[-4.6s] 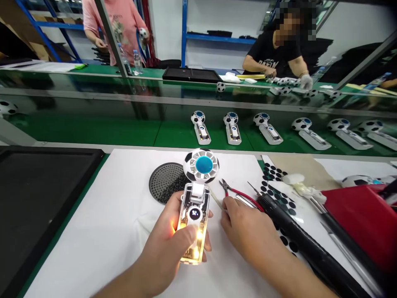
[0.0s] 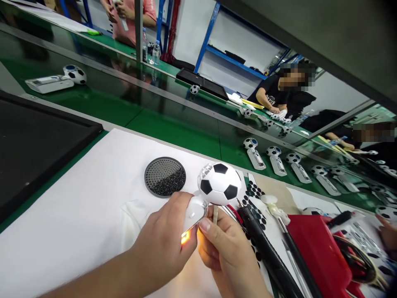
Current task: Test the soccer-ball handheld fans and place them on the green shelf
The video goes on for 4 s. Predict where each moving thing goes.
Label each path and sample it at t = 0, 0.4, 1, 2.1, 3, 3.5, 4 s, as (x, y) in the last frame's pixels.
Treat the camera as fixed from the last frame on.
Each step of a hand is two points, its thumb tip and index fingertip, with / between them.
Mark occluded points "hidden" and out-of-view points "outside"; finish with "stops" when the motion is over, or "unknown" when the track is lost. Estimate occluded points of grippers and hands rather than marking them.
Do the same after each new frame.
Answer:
soccer-ball handheld fan: (202, 205) (200, 204) (195, 201) (178, 182) (174, 184) outside outside
thin tape-wrapped pry tool: (215, 215) (211, 212) (213, 207) hidden hidden outside outside
left hand: (189, 223)/(196, 199) (190, 221)/(194, 199) (193, 218)/(191, 195) (178, 206)/(190, 196) (176, 193)/(182, 186) unknown

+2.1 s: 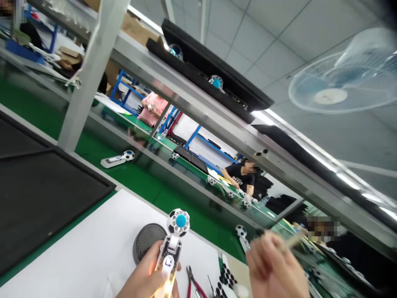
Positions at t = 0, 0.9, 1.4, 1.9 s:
soccer-ball handheld fan: (172, 248) (169, 249) outside hidden
thin tape-wrapped pry tool: (290, 243) (278, 168) outside hidden
left hand: (171, 266)/(176, 263) (170, 257)/(173, 252) unknown
right hand: (267, 224)/(269, 237) (270, 159)/(258, 164) unknown

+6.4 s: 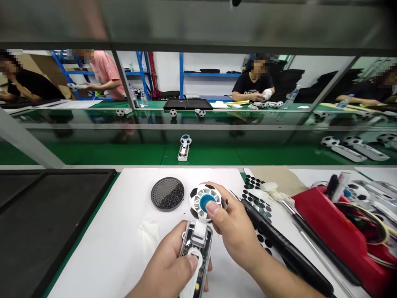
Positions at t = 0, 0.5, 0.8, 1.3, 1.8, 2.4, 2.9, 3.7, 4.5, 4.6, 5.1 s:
soccer-ball handheld fan: (199, 234) (210, 215) (205, 217) stops
thin tape-wrapped pry tool: (226, 203) (225, 194) stops
left hand: (205, 253)/(207, 241) (211, 228)/(217, 220) (208, 233)/(210, 224) (208, 237)/(210, 226) (207, 239)/(212, 224) (204, 230)/(207, 228) (204, 228)/(206, 228) (202, 230)/(206, 230) (209, 237)/(209, 225) (210, 234)/(209, 226) (207, 237)/(209, 221)
right hand: (207, 200)/(202, 195) (218, 183)/(211, 182) (211, 187)/(206, 187) (211, 187)/(207, 187) (211, 188)/(206, 184) (209, 190)/(205, 186) (210, 190)/(206, 185) (209, 191)/(204, 187) (211, 189)/(206, 187) stops

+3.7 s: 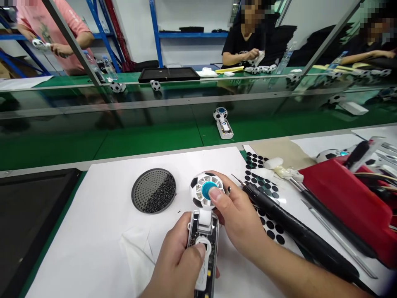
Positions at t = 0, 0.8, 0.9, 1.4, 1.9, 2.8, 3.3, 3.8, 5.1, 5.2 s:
soccer-ball handheld fan: (204, 226) (207, 225) (207, 225) (206, 225) (205, 225) (206, 212) (205, 211) (204, 213) (202, 226) (204, 227)
thin tape-wrapped pry tool: (228, 190) (230, 187) (230, 186) (229, 186) (228, 186) (225, 207) (225, 208) (225, 211) (266, 258) (265, 257)
left hand: (204, 240)/(208, 233) (216, 253)/(212, 227) (217, 251)/(212, 229) (213, 256)/(210, 221) (207, 248)/(212, 222) (200, 222)/(203, 235) (201, 222)/(201, 236) (200, 224)/(195, 241) (219, 241)/(211, 225) (224, 244)/(211, 219)
right hand: (209, 187)/(201, 180) (211, 183)/(203, 179) (212, 182)/(203, 179) (211, 182)/(202, 182) (210, 181)/(201, 180) (223, 180)/(214, 186) (224, 182)/(210, 188) (222, 183)/(216, 193) (264, 256)/(254, 252) (263, 254)/(255, 252)

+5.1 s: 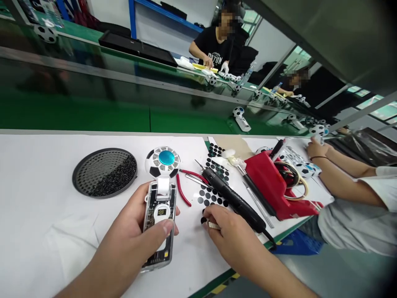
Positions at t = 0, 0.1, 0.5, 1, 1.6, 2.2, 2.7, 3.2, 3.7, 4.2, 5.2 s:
soccer-ball handheld fan: (162, 201) (163, 202) (167, 201) (170, 204) (163, 197) (163, 198) (163, 199) (162, 198) (163, 198) (162, 199) (155, 195)
thin tape-wrapped pry tool: (213, 225) (213, 225) (214, 219) (225, 212) (196, 201) (195, 202) (195, 200) (197, 201) (193, 207) (189, 215) (180, 194)
round black display sticker: (203, 220) (203, 220) (205, 222) (201, 225) (166, 215) (166, 217) (166, 211) (169, 214) (166, 211) (163, 213) (156, 208)
left hand: (176, 212)/(171, 201) (181, 213)/(171, 196) (181, 217)/(171, 194) (180, 222)/(176, 191) (172, 218)/(173, 189) (173, 218)/(173, 190) (171, 219)/(173, 195) (171, 220)/(170, 196) (169, 220)/(173, 194) (171, 224)/(173, 192) (161, 206)/(161, 180)
right hand: (213, 224)/(206, 222) (212, 223)/(206, 222) (210, 218)/(213, 225) (198, 221)/(209, 227) (170, 211)/(176, 218) (169, 214)/(178, 221) (171, 207)/(176, 216) (174, 210)/(178, 217) (176, 206)/(174, 215) (179, 211)/(174, 218) (166, 195)/(170, 196)

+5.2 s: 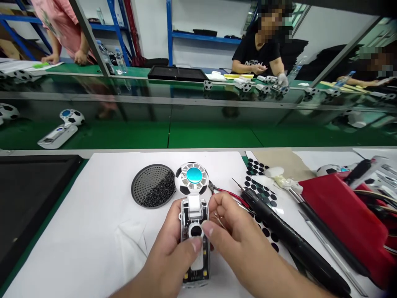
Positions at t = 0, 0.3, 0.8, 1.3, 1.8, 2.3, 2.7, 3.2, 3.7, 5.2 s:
soccer-ball handheld fan: (195, 217) (196, 215) (201, 219) (202, 220) (198, 221) (194, 219) (190, 224) (193, 215) (195, 219) (196, 218)
thin tape-wrapped pry tool: (220, 220) (216, 224) hidden hidden hidden (219, 233) (216, 238) (220, 224) hidden (221, 222)
round black display sticker: (196, 231) (199, 229) (199, 231) (198, 234) (198, 238) (194, 236) (190, 239) (194, 231) (195, 235) (196, 234)
left hand: (202, 231)/(200, 202) (207, 245)/(198, 197) (212, 252)/(204, 198) (213, 252)/(206, 202) (198, 239)/(203, 200) (196, 235)/(196, 202) (203, 233)/(199, 218) (208, 243)/(204, 210) (207, 248)/(204, 210) (213, 259)/(205, 206)
right hand: (205, 219)/(209, 221) (202, 228)/(201, 223) (205, 235)/(199, 232) (205, 236)/(201, 229) (199, 236)/(191, 219) (202, 235)/(202, 235) (196, 243)/(196, 239) (199, 228)/(202, 226) (200, 236)/(197, 225) (201, 233)/(200, 225)

